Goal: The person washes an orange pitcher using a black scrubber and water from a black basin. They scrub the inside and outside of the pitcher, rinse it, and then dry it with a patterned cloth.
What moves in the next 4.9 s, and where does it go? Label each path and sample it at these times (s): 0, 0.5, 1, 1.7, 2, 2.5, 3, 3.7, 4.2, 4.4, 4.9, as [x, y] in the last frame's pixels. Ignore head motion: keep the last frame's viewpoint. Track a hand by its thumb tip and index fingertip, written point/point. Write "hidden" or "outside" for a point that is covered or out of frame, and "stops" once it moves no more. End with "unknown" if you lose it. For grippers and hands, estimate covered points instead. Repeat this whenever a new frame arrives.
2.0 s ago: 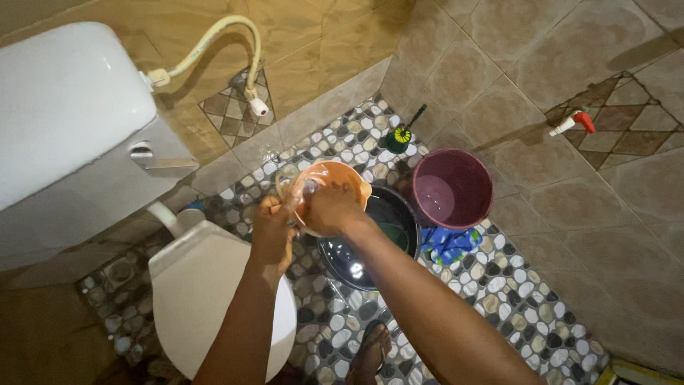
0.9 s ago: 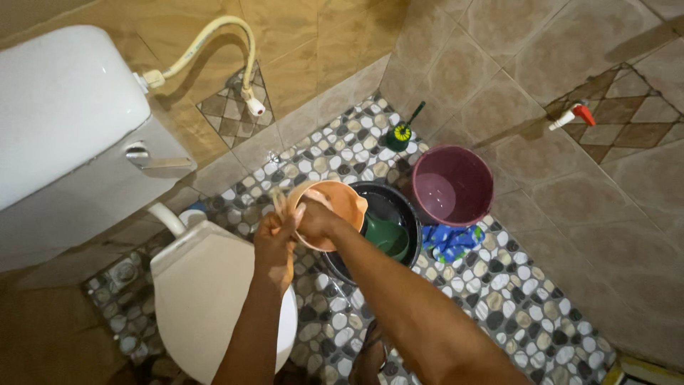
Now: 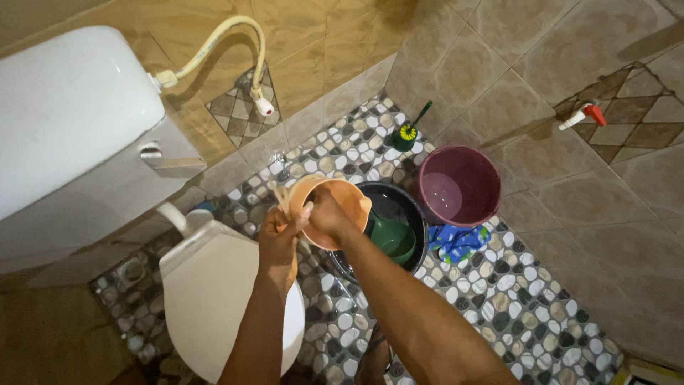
orange plastic pitcher: [330, 212] [332, 214] [338, 217] [320, 212] [329, 222] [328, 221] [327, 214] [331, 220] [333, 220] [325, 219] [307, 218]
black scrubber: hidden hidden hidden [311, 193] [323, 213] [318, 201] hidden hidden hidden hidden [318, 198]
left hand: [304, 215]/[284, 229] [310, 212]/[301, 219] [311, 218]/[297, 225] [294, 215]/[279, 228] [297, 225]/[288, 226] [297, 221]/[287, 228] [297, 212]/[286, 225] [305, 217]/[296, 224] [313, 214]/[294, 223] [304, 220]/[297, 214] [295, 221]/[286, 222]
right hand: [301, 214]/[301, 209] [308, 221]/[305, 215] [304, 224]/[298, 217] [305, 202]/[315, 192] [307, 240]/[312, 240] [311, 205]/[310, 206] [293, 224]/[298, 221] [305, 224]/[303, 210] [311, 230]/[305, 222] [298, 222]/[294, 210] [318, 196]/[318, 193]

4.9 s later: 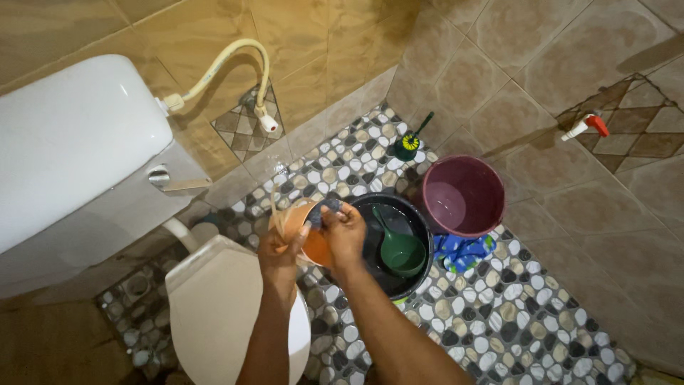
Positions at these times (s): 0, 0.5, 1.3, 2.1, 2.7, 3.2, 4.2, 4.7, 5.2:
orange plastic pitcher: [314, 232] [315, 233] [325, 242] [345, 248] [341, 251] [339, 249] [336, 245] [332, 245] [328, 247]
black scrubber: [325, 212] [323, 215] [316, 261] hidden hidden [324, 248] [324, 235] [324, 228] [319, 234]
left hand: [303, 235]/[294, 236] [307, 238]/[304, 231] [303, 242]/[292, 233] [322, 242]/[315, 243] [316, 242]/[309, 248] [315, 240]/[302, 251] [305, 237]/[295, 251] [293, 240]/[287, 253] [289, 243]/[294, 246]
right hand: [325, 210]/[325, 206] [321, 210]/[321, 209] [326, 268]/[316, 269] [321, 254]/[321, 239] [313, 265]/[313, 260] [320, 227]/[313, 230] [302, 247]/[303, 230] [305, 254]/[311, 238] [304, 266]/[305, 252]

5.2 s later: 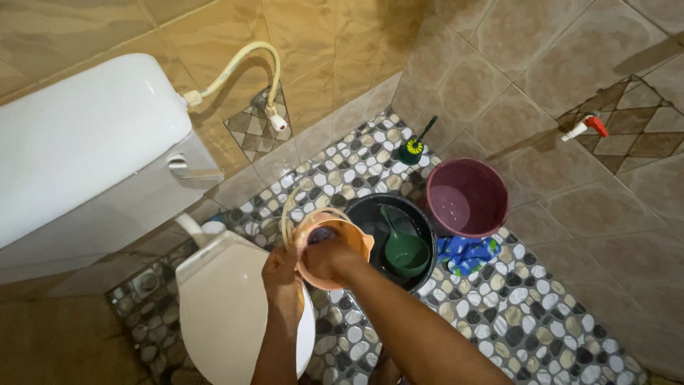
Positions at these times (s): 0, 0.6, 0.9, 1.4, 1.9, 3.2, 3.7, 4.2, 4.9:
orange plastic pitcher: [331, 247] [335, 249] [340, 251] [331, 247] [329, 239] [309, 245] [313, 245] [335, 248] [339, 249]
black scrubber: [322, 235] [327, 238] [321, 243] [310, 252] [308, 236] [342, 241] [350, 232] hidden hidden
left hand: [293, 243]/[298, 245] [308, 245]/[306, 252] [320, 246]/[314, 255] [297, 235]/[299, 237] [286, 224]/[293, 249] [273, 234]/[276, 250] [275, 234]/[277, 251] [297, 234]/[291, 248] [300, 237]/[299, 251]
right hand: [307, 266]/[307, 253] [309, 262]/[309, 258] [325, 262]/[322, 241] [304, 252]/[298, 246] [312, 230]/[310, 234] [346, 241]/[342, 234] [367, 235]/[357, 217] [321, 261]/[324, 257] [320, 260]/[332, 253]

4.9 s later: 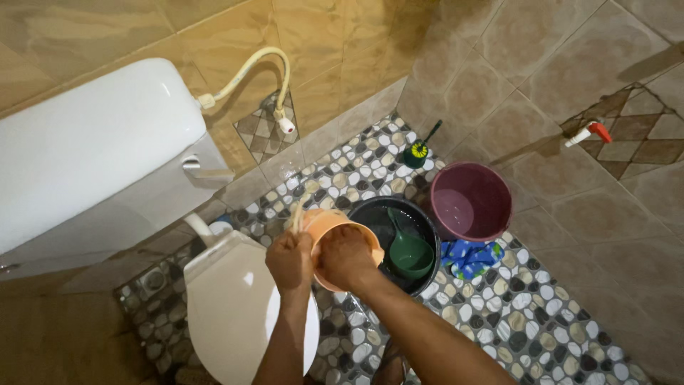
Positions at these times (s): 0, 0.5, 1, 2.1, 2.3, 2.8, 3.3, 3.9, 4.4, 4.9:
orange plastic pitcher: [341, 249] [331, 233] [330, 231] [334, 242] [343, 252] [343, 260] [341, 253] [335, 245] [337, 257] [333, 253]
black scrubber: hidden [314, 246] [315, 216] [336, 235] hidden hidden hidden hidden hidden [313, 253]
left hand: [303, 237]/[301, 251] [286, 227]/[294, 238] [290, 226]/[296, 243] [287, 229]/[296, 243] [299, 226]/[306, 242] [303, 236]/[304, 249] [300, 227]/[301, 244] [303, 228]/[297, 233] [305, 240]/[304, 227] [295, 236]/[299, 248]
right hand: [322, 260]/[334, 253] [311, 254]/[310, 241] [308, 230]/[301, 219] [329, 262]/[332, 258] [309, 256]/[310, 254] [315, 257]/[312, 249] [301, 248]/[300, 235] [324, 254]/[324, 243] [300, 249]/[298, 246] [315, 232]/[304, 232]

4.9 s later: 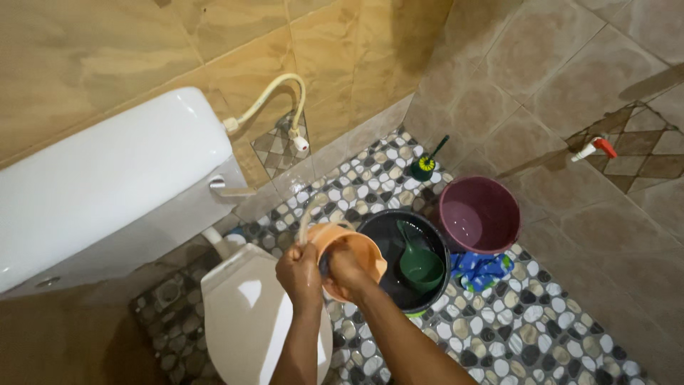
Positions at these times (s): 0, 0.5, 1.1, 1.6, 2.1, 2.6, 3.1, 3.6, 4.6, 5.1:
orange plastic pitcher: [346, 263] [343, 262] [345, 259] [354, 268] [327, 250] [318, 227] [282, 207] [313, 175] [326, 166] [336, 165]
black scrubber: [326, 263] [331, 260] hidden hidden [341, 246] [357, 210] [338, 209] [346, 192] [363, 158] [372, 89]
left hand: [310, 246]/[313, 258] [307, 246]/[309, 258] [307, 245]/[309, 258] [324, 249]/[320, 266] [292, 245]/[290, 261] [305, 212]/[292, 233] [327, 198]/[307, 191] [368, 190]/[358, 180] [311, 154]/[300, 165] [296, 161]/[296, 176]
right hand: [329, 242]/[317, 242] [335, 239]/[331, 243] [310, 247]/[308, 240] [320, 262]/[319, 254] [346, 228]/[339, 227] [343, 213]/[344, 203] [334, 192]/[327, 198] [322, 181]/[317, 189] [348, 144]/[350, 150] [360, 78]/[360, 77]

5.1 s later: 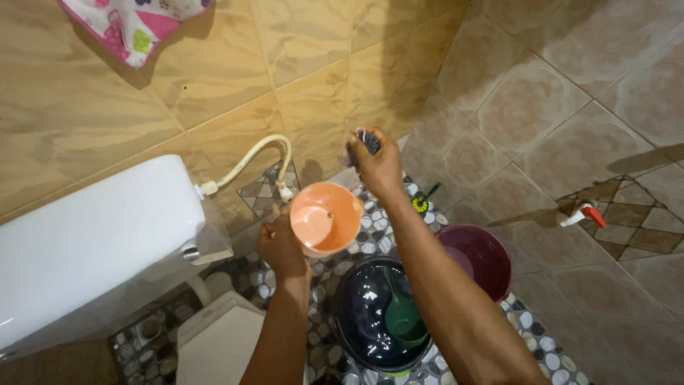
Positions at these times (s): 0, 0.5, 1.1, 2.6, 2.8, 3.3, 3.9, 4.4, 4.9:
orange plastic pitcher: [325, 219] [322, 230] [318, 226] [318, 205] [314, 206] [306, 216] [306, 223] [304, 228] [301, 233]
black scrubber: [362, 149] [325, 205] [349, 219] [335, 240] [325, 249] [382, 206] hidden hidden [218, 190]
left hand: [284, 214]/[284, 230] [286, 200]/[289, 226] [280, 192]/[288, 200] [276, 205]/[284, 205] [278, 215]/[278, 202] [254, 211]/[271, 214] [258, 210]/[274, 220] [262, 211]/[277, 220] [261, 222]/[270, 221]
right hand: [350, 138]/[352, 136] [322, 188]/[320, 195] [357, 193]/[350, 208] [342, 233]/[336, 242] [329, 231]/[314, 239] [377, 192]/[368, 185] [350, 144]/[349, 181] [328, 153]/[326, 170] [219, 208]/[223, 172]

